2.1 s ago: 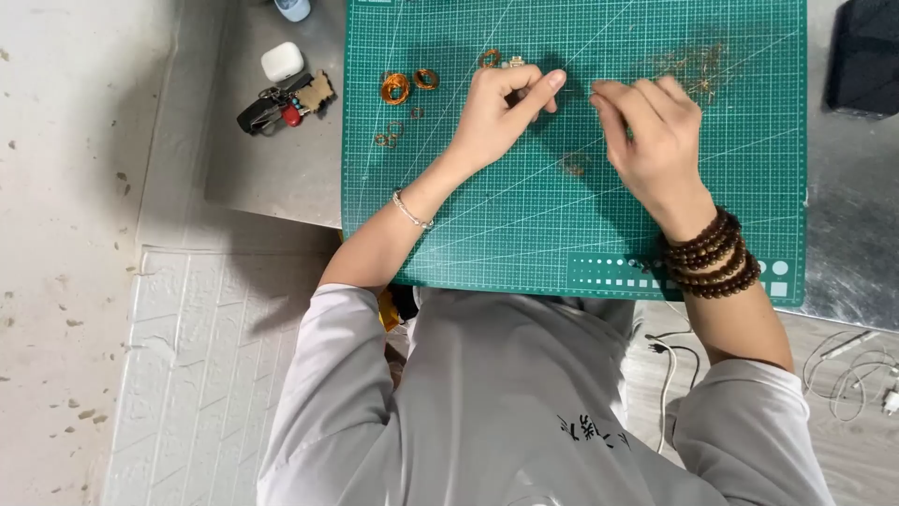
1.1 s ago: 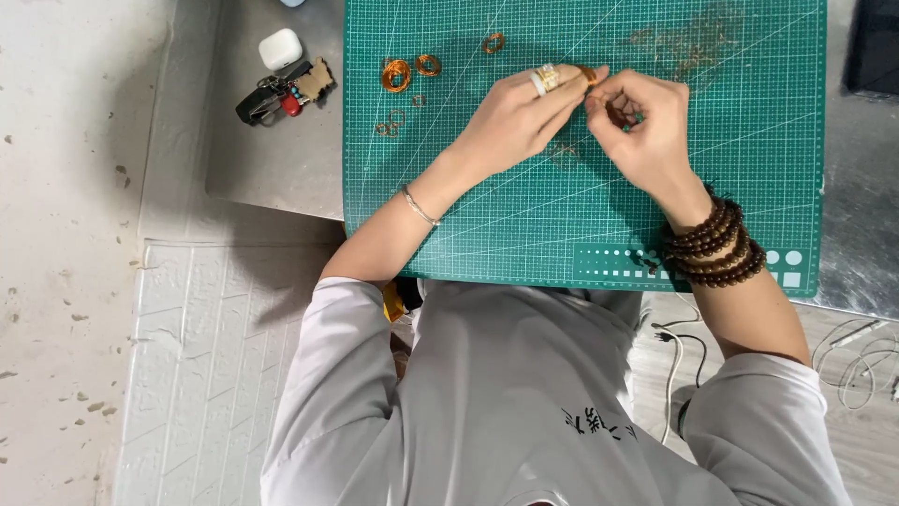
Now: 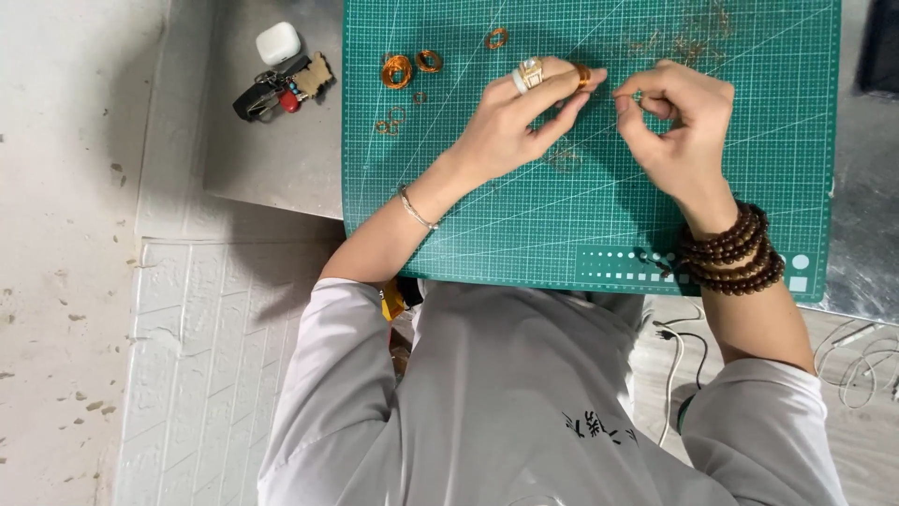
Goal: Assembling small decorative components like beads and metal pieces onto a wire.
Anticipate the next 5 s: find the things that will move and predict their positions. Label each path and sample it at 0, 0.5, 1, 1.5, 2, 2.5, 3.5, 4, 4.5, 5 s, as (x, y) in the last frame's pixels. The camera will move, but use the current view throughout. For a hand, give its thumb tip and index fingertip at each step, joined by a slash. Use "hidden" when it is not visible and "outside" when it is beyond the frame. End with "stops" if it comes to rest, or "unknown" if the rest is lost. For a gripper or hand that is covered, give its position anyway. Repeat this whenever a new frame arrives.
right hand: (620, 90)/(617, 101) (609, 92)/(610, 98) (601, 86)/(611, 71) (596, 88)/(607, 73) (598, 84)/(593, 74) (593, 83)/(588, 72) (598, 91)/(600, 92) (594, 80)/(596, 81) (609, 110)/(614, 115) (640, 106)/(644, 114)

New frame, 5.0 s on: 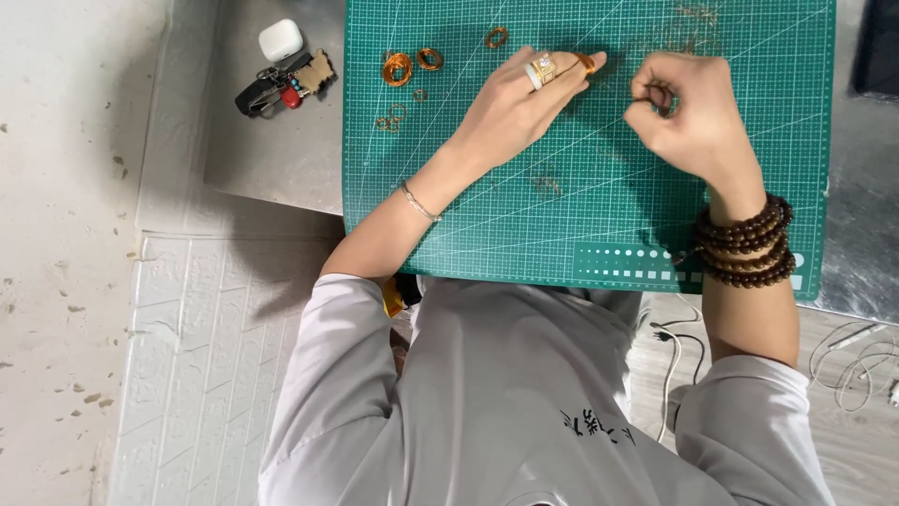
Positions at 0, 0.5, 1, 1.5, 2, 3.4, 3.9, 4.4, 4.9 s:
thin copper wire, partly coiled: (590, 65) (591, 61) (598, 69) (580, 75) (584, 94) (599, 68) (570, 49) (579, 62) (583, 70)
left hand: (582, 83)/(594, 64) (577, 86)/(588, 62) (561, 74)/(572, 96) (581, 83)/(576, 113) (580, 102)/(587, 111) (565, 75)/(553, 87) (557, 63)/(567, 51) (576, 78)/(593, 69) (573, 92)/(586, 72)
right hand: (640, 104)/(643, 112) (616, 115)/(615, 129) (633, 66)/(615, 69) (591, 93)/(581, 57) (608, 85)/(599, 97) (666, 64)/(668, 69) (608, 84)/(616, 59) (580, 104)/(579, 103) (612, 97)/(603, 97)

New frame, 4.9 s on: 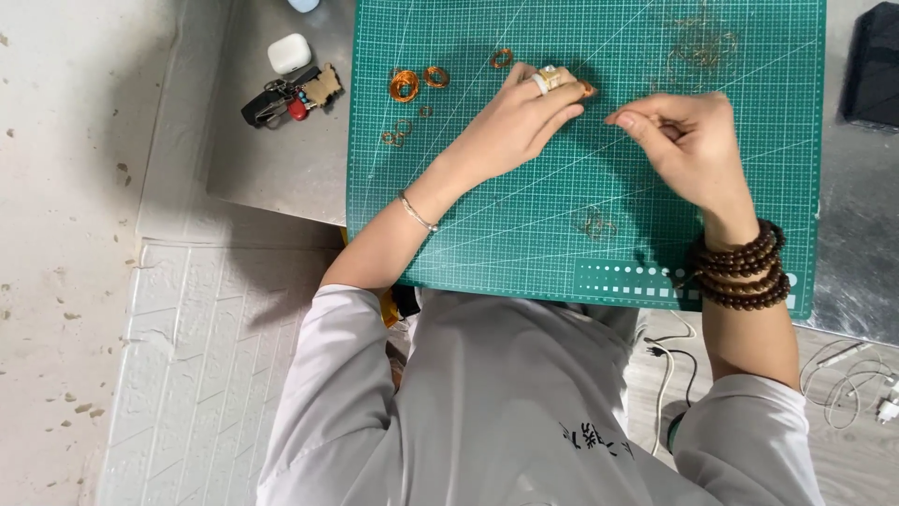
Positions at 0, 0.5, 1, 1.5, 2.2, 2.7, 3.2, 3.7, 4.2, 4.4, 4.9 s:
thin copper wire, partly coiled: (589, 93) (605, 98) (574, 55) (587, 70) (573, 64) (594, 76) (607, 94) (590, 76) (597, 117) (597, 118) (597, 103)
left hand: (579, 113)/(591, 94) (575, 107)/(571, 135) (578, 91)/(594, 41) (581, 103)/(606, 63) (570, 87)/(591, 39) (580, 109)/(606, 70) (593, 107)/(610, 117) (576, 110)/(602, 67) (595, 128)/(594, 147) (586, 118)/(588, 143) (565, 90)/(595, 84)
right hand: (616, 119)/(608, 119) (656, 90)/(657, 99) (588, 113)/(588, 114) (578, 126)/(573, 124) (590, 120)/(584, 118) (586, 127)/(582, 125) (630, 85)/(623, 89) (589, 114)/(589, 115) (607, 103)/(609, 104) (609, 104)/(614, 109) (602, 115)/(603, 110)

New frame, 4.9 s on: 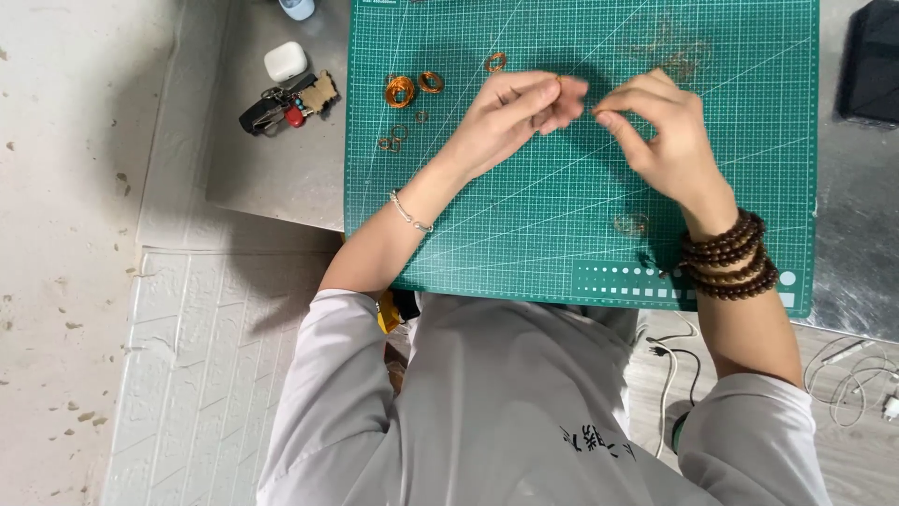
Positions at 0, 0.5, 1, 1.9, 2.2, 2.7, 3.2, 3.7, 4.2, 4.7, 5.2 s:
thin copper wire, partly coiled: (587, 107) (587, 90) (580, 105) (575, 123) (586, 122) (587, 123) (588, 130) (528, 62) (523, 62) (551, 91) (570, 112)
left hand: (555, 94)/(585, 88) (557, 114)/(590, 83) (580, 118)/(579, 108) (592, 128)/(557, 144) (590, 131)/(577, 144) (587, 131)/(577, 140) (590, 136)/(578, 144) (528, 68)/(530, 85) (517, 63)/(530, 74) (551, 95)/(558, 106) (575, 122)/(569, 131)
right hand: (593, 118)/(595, 113) (591, 110)/(588, 102) (606, 100)/(606, 112) (597, 107)/(611, 126) (589, 119)/(583, 115) (592, 120)/(592, 120) (604, 123)/(602, 137) (689, 79)/(691, 89) (797, 39)/(792, 45) (591, 103)/(589, 103) (600, 108)/(597, 121)

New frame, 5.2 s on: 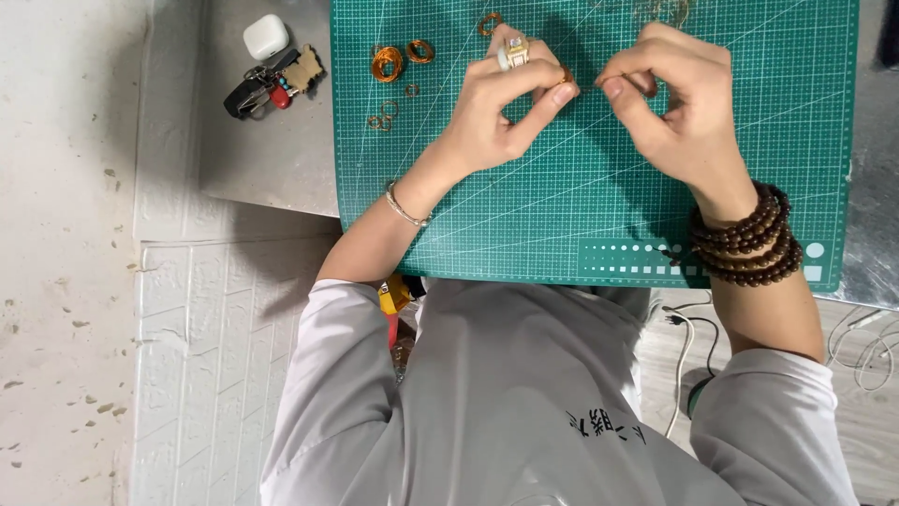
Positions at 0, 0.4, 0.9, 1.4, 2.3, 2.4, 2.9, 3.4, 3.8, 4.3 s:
thin copper wire, partly coiled: (569, 79) (580, 88) (570, 67) (582, 81) (592, 88) (589, 84) (591, 98) (588, 83) (578, 78) (572, 63)
left hand: (573, 91)/(568, 101) (583, 101)/(579, 107) (574, 77)/(567, 91) (583, 86)/(574, 106) (584, 85)/(583, 111) (587, 88)/(586, 114) (588, 90)/(587, 115) (585, 88)/(584, 102) (580, 83)/(578, 96) (572, 68)/(572, 80)
right hand: (603, 72)/(600, 86) (591, 84)/(592, 101) (586, 96)/(594, 86) (593, 90)/(597, 88) (601, 81)/(606, 74) (595, 90)/(600, 73) (593, 107)/(597, 106) (619, 98)/(616, 110) (624, 106)/(622, 121) (619, 80)/(618, 94)

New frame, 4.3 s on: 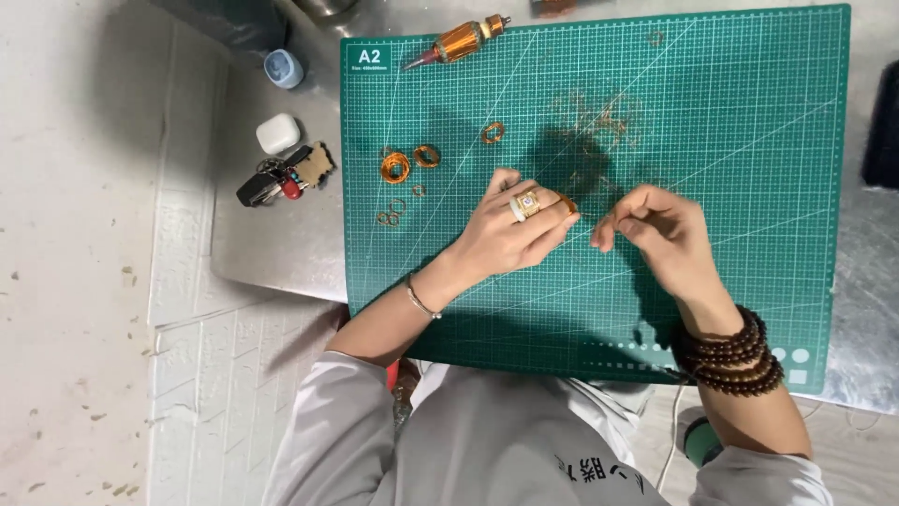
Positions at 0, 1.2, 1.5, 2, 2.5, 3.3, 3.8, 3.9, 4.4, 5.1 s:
thin copper wire, partly coiled: (570, 205) (584, 225) (577, 215) (571, 219) (579, 222) (582, 216) (555, 191) (552, 192) (571, 220) (584, 237)
left hand: (570, 216)/(570, 221) (582, 232)/(579, 237) (583, 228)/(580, 230) (584, 230)/(589, 222) (587, 236)/(590, 234) (586, 228)/(583, 228) (563, 208)/(557, 202) (561, 206)/(563, 199) (591, 256)/(589, 230) (591, 256)/(586, 250)
right hand: (614, 222)/(613, 235) (617, 234)/(611, 247) (613, 223)/(609, 229) (617, 232)/(621, 230) (613, 229)/(612, 232) (604, 226)/(601, 231) (606, 228)/(609, 229) (608, 230)/(610, 228) (613, 233)/(616, 242) (619, 246)/(624, 252)

